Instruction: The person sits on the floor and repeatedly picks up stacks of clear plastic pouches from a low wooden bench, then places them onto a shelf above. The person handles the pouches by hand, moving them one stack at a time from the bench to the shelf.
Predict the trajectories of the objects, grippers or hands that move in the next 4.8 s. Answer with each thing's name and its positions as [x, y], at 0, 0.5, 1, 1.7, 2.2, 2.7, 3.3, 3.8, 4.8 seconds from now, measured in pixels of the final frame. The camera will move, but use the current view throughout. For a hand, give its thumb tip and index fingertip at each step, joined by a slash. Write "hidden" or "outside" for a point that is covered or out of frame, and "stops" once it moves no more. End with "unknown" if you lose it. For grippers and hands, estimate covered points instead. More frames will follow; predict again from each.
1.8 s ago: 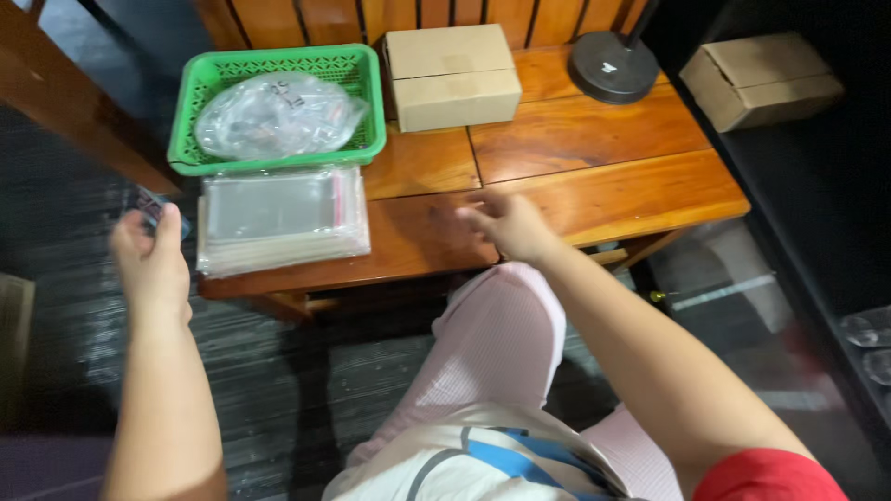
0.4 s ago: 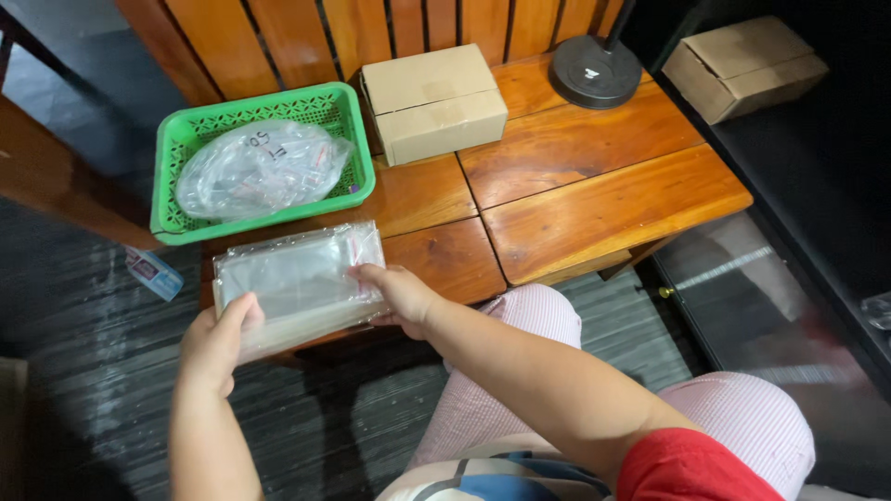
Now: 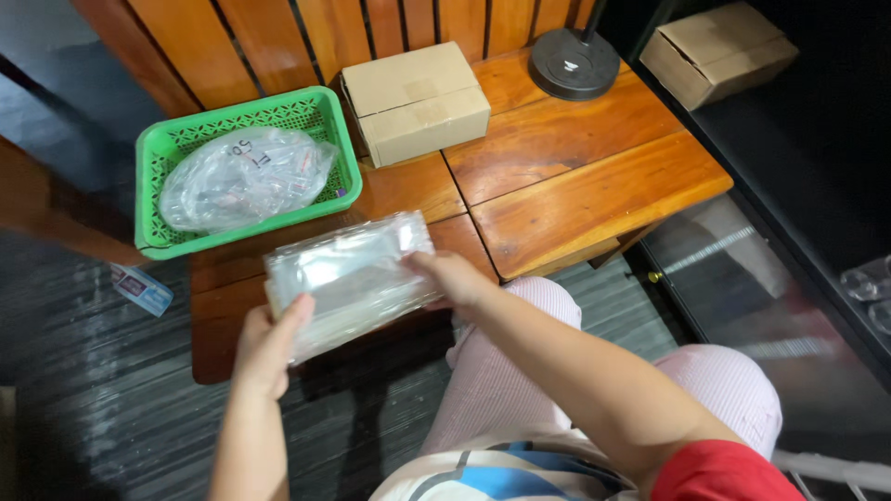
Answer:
thick stack of clear plastic pouches: [352, 283] [496, 231] [584, 201] [652, 160] [669, 161] [668, 177] [662, 204] [599, 201] [537, 205]
left hand: [314, 293]/[296, 304] [464, 245]/[431, 228] [563, 212]/[511, 189] [585, 135]/[566, 135] [626, 158]/[598, 163] [609, 161]/[567, 159] [646, 193]/[588, 166] [554, 238]/[546, 174] [504, 220]/[473, 155]
right hand: [399, 258]/[411, 265] [552, 225]/[557, 234] [638, 204]/[636, 217] [702, 171]/[712, 186] [725, 170]/[719, 188] [740, 191]/[728, 203] [703, 225]/[708, 220] [645, 232]/[682, 184] [571, 231]/[613, 183]

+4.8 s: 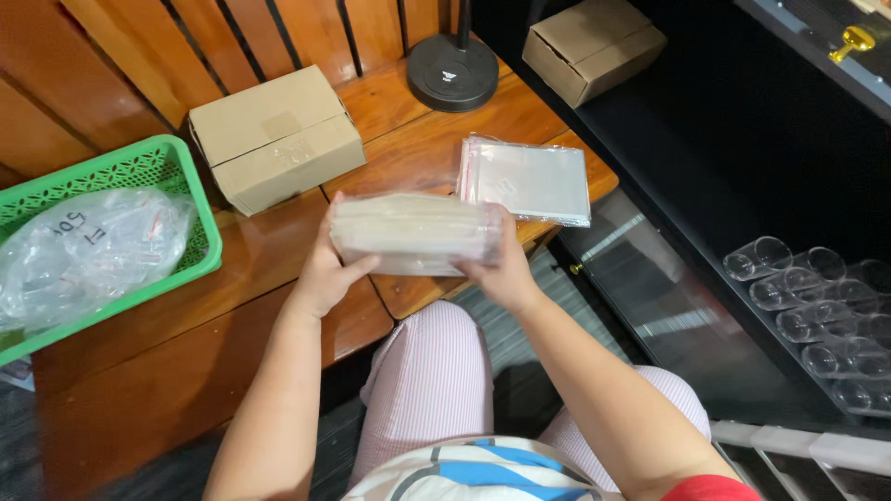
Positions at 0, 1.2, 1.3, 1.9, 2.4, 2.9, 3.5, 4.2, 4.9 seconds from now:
thick stack of clear plastic pouches: [416, 234] [383, 235] [384, 231] [381, 235] [382, 237] stops
left hand: [380, 257]/[337, 192] [431, 194]/[429, 185] [430, 192]/[426, 186] [428, 193]/[420, 211] stops
right hand: [450, 259]/[486, 204] [433, 262]/[434, 220] [426, 269]/[431, 225] [420, 288]/[427, 224] [422, 290]/[426, 224] [420, 289]/[428, 225] [421, 290]/[428, 225] [427, 293]/[429, 225] [428, 296]/[429, 225]

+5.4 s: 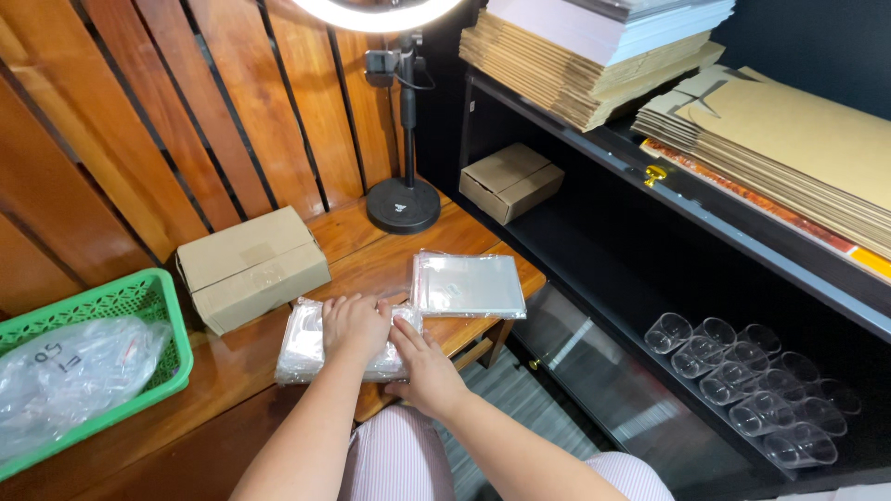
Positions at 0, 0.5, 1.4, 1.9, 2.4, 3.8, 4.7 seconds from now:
labelled pack of clear pouches: [469, 285] [469, 285] [471, 283] [469, 283] [469, 282] [473, 283] [640, 195]
left hand: [384, 300]/[380, 309] [386, 298]/[384, 301] [441, 319]/[419, 293] [433, 308]/[416, 293] [429, 311]/[420, 301] [435, 296]/[434, 279] [561, 224]/[558, 183]
right hand: [388, 395]/[388, 328] [407, 388]/[403, 339] [521, 317]/[528, 303] [514, 316]/[524, 305] [513, 307]/[522, 305] [520, 309]/[519, 299] [735, 249]/[740, 210]

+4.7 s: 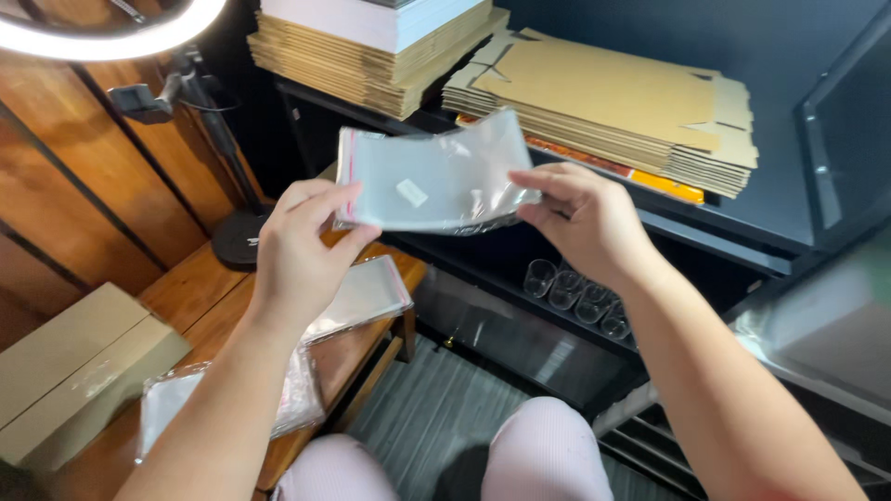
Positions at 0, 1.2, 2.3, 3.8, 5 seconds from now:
labelled pack of clear pouches: [434, 178] [599, 90] [594, 103] stops
pack of clear pouches with pink strip: [359, 295] [359, 295] [359, 295] [337, 296] [336, 297]
left hand: [374, 226]/[356, 187] [532, 99]/[534, 70] [515, 109]/[505, 69] [317, 344]/[304, 332] [307, 343]/[302, 322]
right hand: [521, 207]/[514, 172] [655, 126]/[661, 108] [648, 138]/[668, 120] [393, 321]/[394, 297] [398, 324]/[395, 304]

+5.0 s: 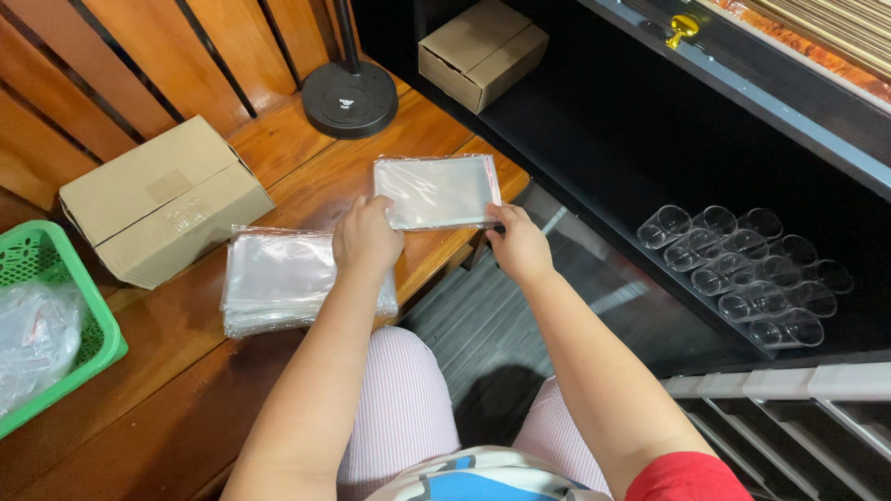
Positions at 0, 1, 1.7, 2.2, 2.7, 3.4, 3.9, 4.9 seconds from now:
pack of clear pouches with pink strip: [437, 192] [437, 191] [438, 191] [438, 191] [437, 191] [439, 188] [455, 150] outside
left hand: [393, 232]/[391, 209] [399, 232]/[391, 210] [398, 233]/[391, 215] [397, 233]/[391, 216] [402, 236]/[390, 209] [405, 219]/[401, 203] [398, 180]/[394, 164] outside
right hand: [488, 236]/[490, 213] [489, 240]/[490, 214] [488, 243]/[490, 215] [487, 243]/[490, 216] [487, 210]/[491, 208] [484, 220]/[485, 203] [510, 183]/[512, 176] outside

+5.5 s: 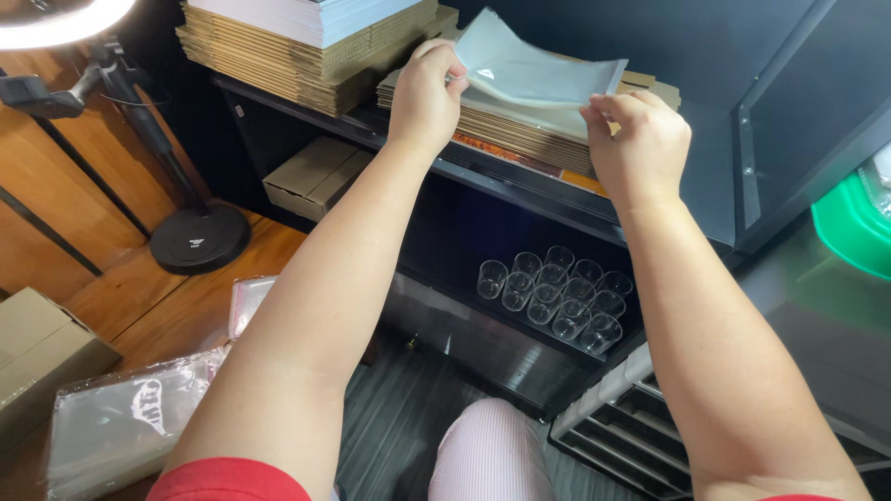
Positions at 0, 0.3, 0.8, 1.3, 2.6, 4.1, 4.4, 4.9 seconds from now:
pack of clear pouches with pink strip: [536, 72] [532, 93] [532, 99] [533, 100] [533, 111] hidden hidden hidden
left hand: [459, 82]/[458, 84] [454, 97]/[459, 97] [455, 103]/[461, 96] [452, 97]/[460, 94] [246, 321]/[236, 310] [249, 339]/[245, 327] stops
right hand: [588, 104]/[593, 101] [586, 123]/[590, 119] [592, 142]/[594, 140] [587, 138]/[592, 140] [399, 271]/[392, 266] [341, 320]/[336, 304] [340, 313]/[341, 311] [345, 315]/[342, 304]

